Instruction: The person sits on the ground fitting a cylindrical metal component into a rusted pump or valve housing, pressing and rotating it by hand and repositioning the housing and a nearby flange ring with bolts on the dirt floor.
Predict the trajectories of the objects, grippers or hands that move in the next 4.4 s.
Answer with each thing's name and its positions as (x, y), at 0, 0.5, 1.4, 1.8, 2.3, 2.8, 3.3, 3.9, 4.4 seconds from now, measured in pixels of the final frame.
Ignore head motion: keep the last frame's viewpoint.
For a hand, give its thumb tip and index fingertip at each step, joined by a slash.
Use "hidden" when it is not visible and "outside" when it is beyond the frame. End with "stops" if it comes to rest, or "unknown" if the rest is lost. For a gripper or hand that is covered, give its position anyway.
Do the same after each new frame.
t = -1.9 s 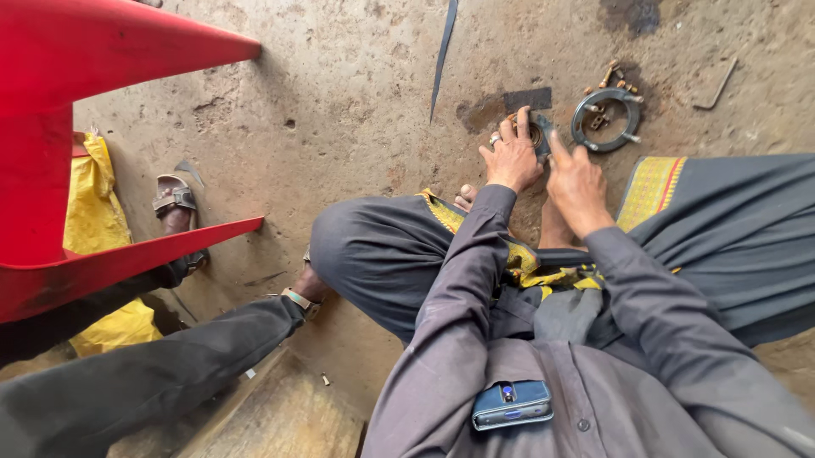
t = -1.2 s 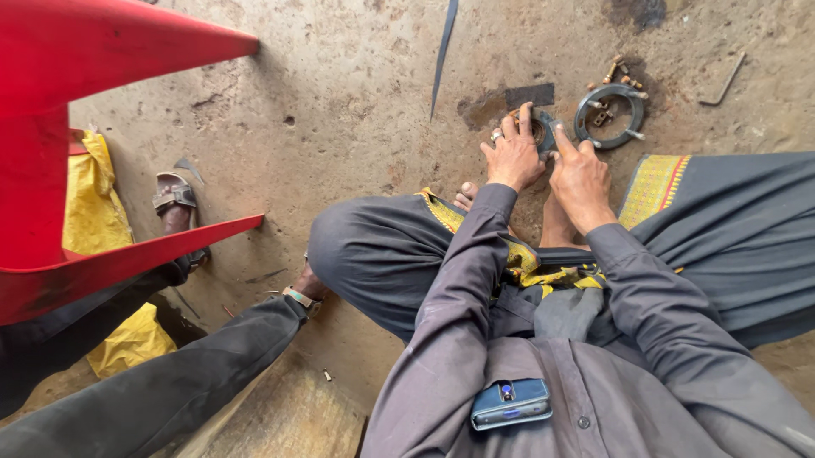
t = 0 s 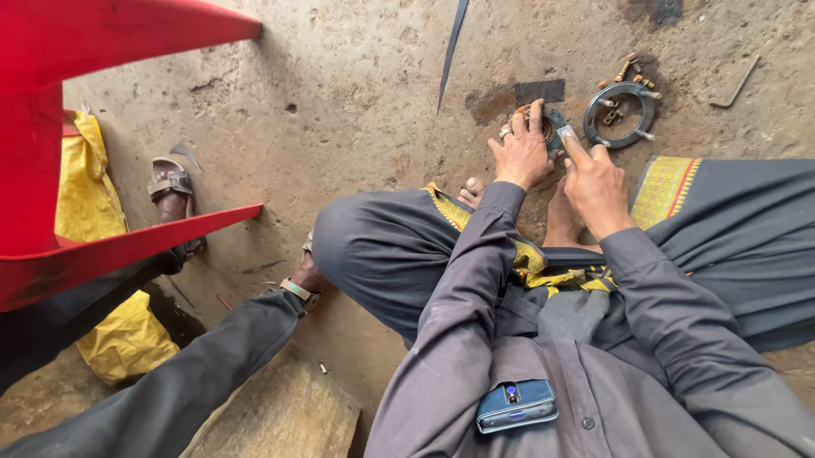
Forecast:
small yellow-handled scraper blade: (567, 135) (566, 131) (570, 132) (569, 136) (568, 137) (567, 139) (565, 139) (559, 125) (557, 119)
left hand: (559, 152)/(537, 93) (560, 151)/(540, 95) (564, 142)/(509, 82) (561, 139)/(526, 90) (560, 143)/(526, 94) stops
right hand: (567, 162)/(567, 133) (564, 153)/(564, 122) (569, 158)/(570, 128) (567, 162)/(567, 131) (568, 164)/(566, 133) (565, 165)/(564, 132) (563, 166)/(560, 134) (559, 156)/(556, 125) (560, 150)/(555, 120)

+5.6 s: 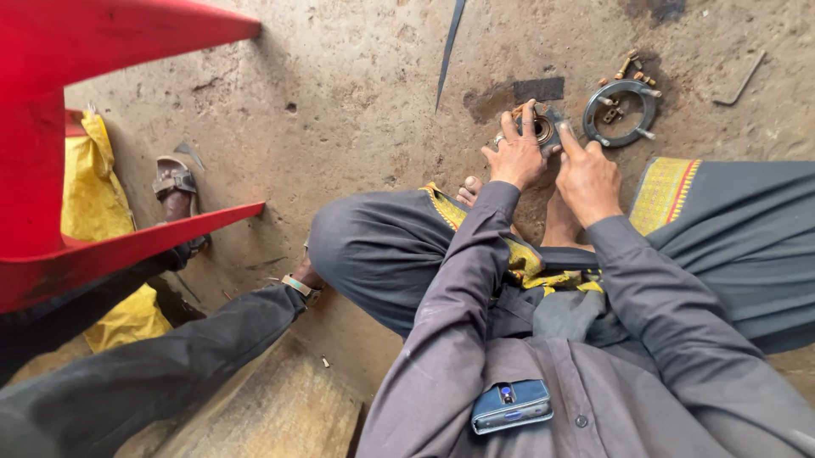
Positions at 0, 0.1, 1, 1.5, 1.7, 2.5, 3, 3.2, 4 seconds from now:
right hand: (562, 154)/(561, 122) (561, 154)/(561, 121) (561, 152)/(559, 122) (563, 152)/(559, 119) (561, 149)/(557, 117) (576, 157)/(584, 125) (566, 159)/(565, 128) stops

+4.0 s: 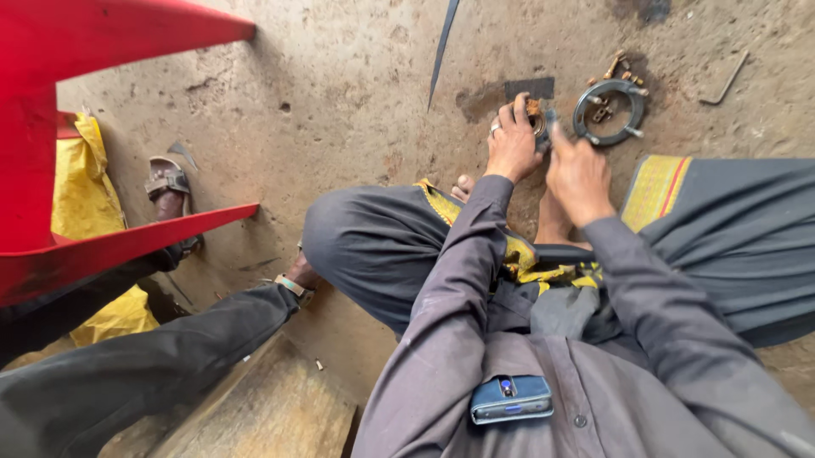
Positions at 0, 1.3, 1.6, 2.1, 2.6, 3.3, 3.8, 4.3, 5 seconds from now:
small yellow-handled scraper blade: (555, 130) (560, 121) (560, 127) (577, 117) (561, 133) (557, 123) (549, 120) (569, 129) (547, 116)
left hand: (544, 150)/(520, 87) (549, 151)/(521, 89) (545, 157)/(525, 92) (548, 155)/(531, 90) (548, 155)/(532, 90) (544, 157)/(533, 90) (548, 149)/(533, 89) (556, 149)/(521, 94) (551, 146)/(512, 109)
right hand: (554, 154)/(552, 124) (562, 151)/(559, 122) (564, 152)/(559, 121) (570, 142)/(573, 112) (563, 155)/(559, 124) (561, 151)/(556, 121) (551, 152)/(546, 120) (568, 153)/(571, 121) (555, 147)/(547, 118)

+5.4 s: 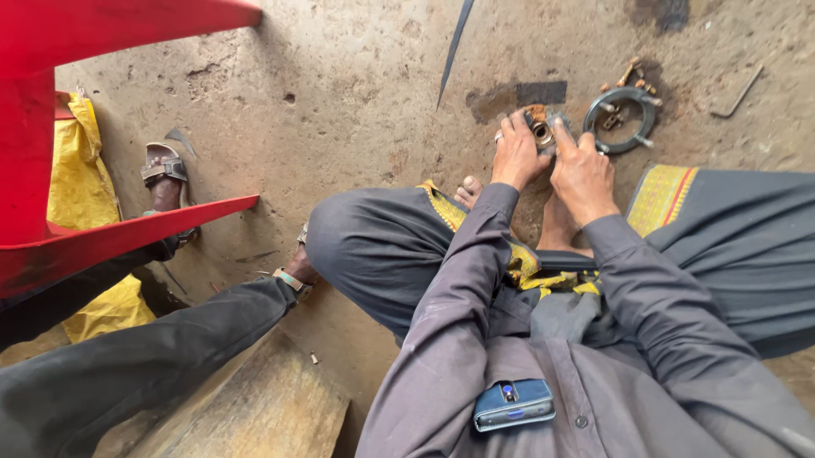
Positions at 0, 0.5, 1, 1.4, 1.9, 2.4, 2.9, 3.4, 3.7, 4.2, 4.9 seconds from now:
small yellow-handled scraper blade: (558, 122) (555, 119) (556, 119) (557, 121) (555, 120) (561, 126) (559, 123) (558, 115) (556, 117) (593, 113) (537, 121)
left hand: (556, 150)/(519, 109) (556, 149)/(521, 107) (559, 148)/(522, 108) (558, 149)/(523, 107) (557, 148)/(523, 105) (559, 148)/(524, 104) (556, 151)/(524, 107) (558, 148)/(524, 104) (553, 150)/(526, 105) (574, 145)/(523, 97) (543, 143)/(510, 101)
right hand: (556, 150)/(554, 117) (558, 149)/(553, 117) (558, 150)/(553, 120) (558, 150)/(554, 118) (556, 146)/(553, 113) (562, 152)/(560, 124) (560, 149)/(558, 119) (558, 149)/(556, 118) (560, 148)/(555, 117) (586, 125)/(605, 92) (537, 149)/(536, 119)

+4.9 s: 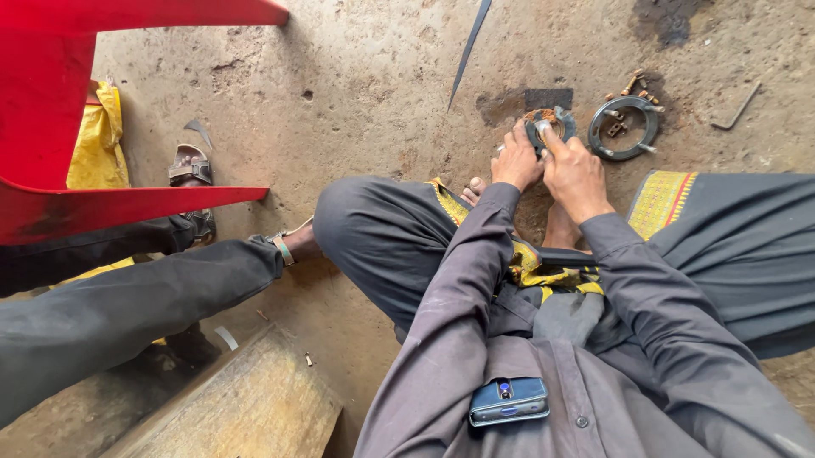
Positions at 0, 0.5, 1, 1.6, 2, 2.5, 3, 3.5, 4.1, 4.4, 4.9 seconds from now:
small yellow-handled scraper blade: (544, 129) (543, 131) (544, 130) (559, 132) (542, 147) (538, 137) stops
left hand: (549, 153)/(519, 112) (550, 148)/(526, 126) (551, 150)/(527, 133) (560, 155)/(532, 132) (549, 158)/(530, 134) (544, 146)/(531, 135) (547, 143)/(530, 131) stops
right hand: (543, 155)/(544, 127) (540, 158)/(540, 130) (544, 160)/(541, 129) (556, 151)/(557, 123) (543, 174)/(542, 144) (543, 168)/(535, 139) stops

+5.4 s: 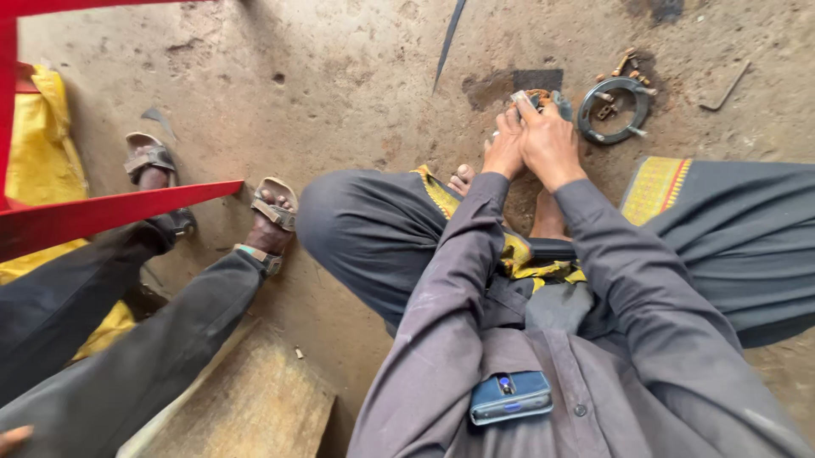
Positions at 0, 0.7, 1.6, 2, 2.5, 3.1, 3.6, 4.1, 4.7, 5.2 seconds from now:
small yellow-handled scraper blade: (522, 102) (531, 112) (534, 106) (552, 104) (532, 136) (532, 138) (527, 138) (527, 142) (532, 135) (535, 137)
left hand: (548, 124)/(522, 97) (546, 126)/(516, 104) (543, 123)/(516, 105) (548, 144)/(522, 108) (547, 141)/(508, 90) (546, 135)/(518, 93) (542, 136)/(520, 98) (550, 141)/(520, 98) (542, 147)/(524, 106) (546, 141)/(518, 101)
right hand: (526, 128)/(520, 101) (528, 132)/(527, 99) (530, 129)/(532, 98) (548, 121)/(554, 92) (533, 164)/(529, 132) (534, 162)/(528, 133) (534, 163)/(522, 133) (532, 173)/(524, 144) (535, 163)/(525, 129) (530, 161)/(526, 127)

